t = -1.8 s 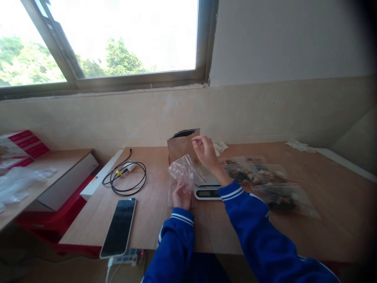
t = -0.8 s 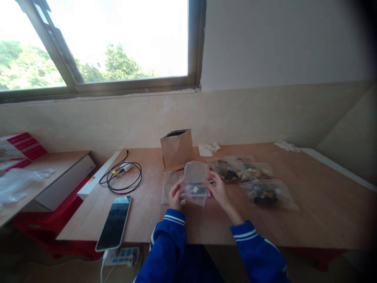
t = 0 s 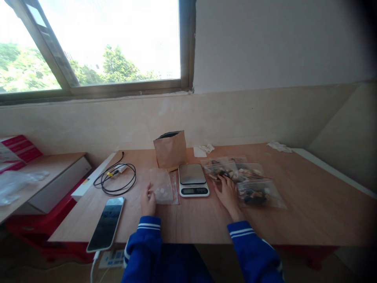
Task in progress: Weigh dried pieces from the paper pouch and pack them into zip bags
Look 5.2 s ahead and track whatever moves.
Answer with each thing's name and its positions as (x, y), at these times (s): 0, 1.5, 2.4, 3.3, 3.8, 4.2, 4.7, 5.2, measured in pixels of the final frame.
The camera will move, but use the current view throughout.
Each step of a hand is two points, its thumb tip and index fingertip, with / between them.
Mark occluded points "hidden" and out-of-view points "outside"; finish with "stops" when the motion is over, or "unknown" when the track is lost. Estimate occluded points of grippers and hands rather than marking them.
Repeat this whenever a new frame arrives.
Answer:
left hand: (153, 193)/(152, 182) (174, 195)/(176, 186) (172, 195)/(174, 186) stops

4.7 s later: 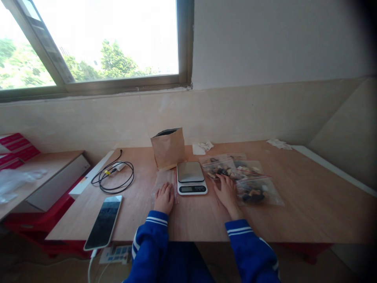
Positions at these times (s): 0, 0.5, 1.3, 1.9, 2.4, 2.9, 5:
clear zip bag of dried pieces: (216, 170) (217, 170) (204, 170) (174, 186) (162, 182) (163, 183) (159, 193)
long dark dried piece: hidden hidden hidden (174, 188) (164, 180) (164, 185) hidden
left hand: (171, 193)/(173, 185) (171, 193)/(170, 184) (170, 192)/(171, 182) (166, 193)/(165, 191) (166, 197)/(166, 188) (162, 195)/(165, 198) unknown
right hand: (216, 183)/(217, 175) (217, 181)/(216, 177) (215, 172)/(212, 170) (190, 178)/(190, 177) (168, 189)/(166, 188) (166, 197)/(166, 201) (167, 196)/(166, 196)

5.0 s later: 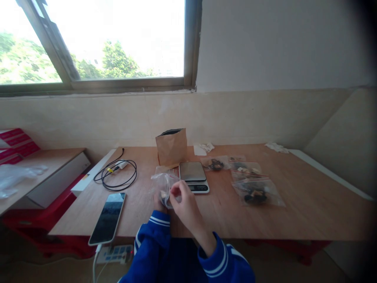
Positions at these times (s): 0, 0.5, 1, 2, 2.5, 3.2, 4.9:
clear zip bag of dried pieces: (166, 189) (167, 186) (168, 179) (169, 174) stops
long dark dried piece: hidden hidden (172, 179) (178, 166) (178, 127) (168, 128) (171, 134)
right hand: (173, 192)/(172, 192) (165, 192)/(164, 182) (170, 179)/(168, 174) (176, 167)/(175, 157) (176, 130)/(178, 121) (170, 131)/(166, 122) (173, 132)/(170, 129)

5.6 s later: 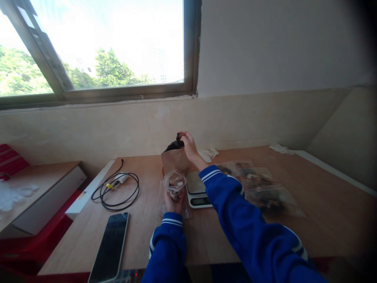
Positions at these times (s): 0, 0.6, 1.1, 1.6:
right hand: (182, 138)/(179, 134) (176, 143)/(173, 144) (176, 143)/(175, 139) (177, 139)/(176, 136)

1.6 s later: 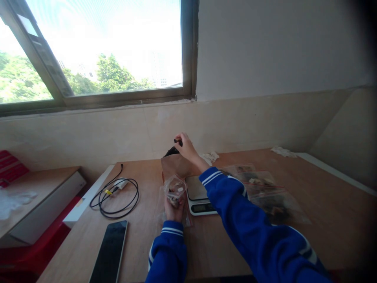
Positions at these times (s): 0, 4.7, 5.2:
clear zip bag of dried pieces: (175, 191) (191, 186) (191, 187)
left hand: (171, 191)/(173, 191) (187, 194)/(187, 189) (184, 192)/(187, 192)
right hand: (177, 143)/(175, 141) (188, 196)/(188, 180) (188, 190)/(185, 182)

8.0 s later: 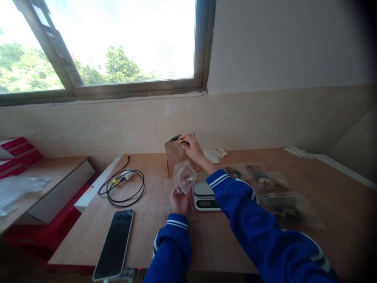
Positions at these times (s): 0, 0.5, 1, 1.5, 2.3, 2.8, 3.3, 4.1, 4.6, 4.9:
clear zip bag of dried pieces: (184, 178) (184, 178) (183, 179) (184, 179) (183, 178) (183, 179) (187, 179) (192, 182) (193, 183) (195, 183)
right hand: (184, 141)/(179, 140) (181, 136)/(176, 136) (178, 142)/(176, 143) (177, 139)/(180, 146) (188, 134)/(184, 126) (183, 136)/(183, 132) (191, 177)/(189, 181) (183, 195)/(182, 188) (186, 195)/(188, 191) (188, 193)/(189, 191)

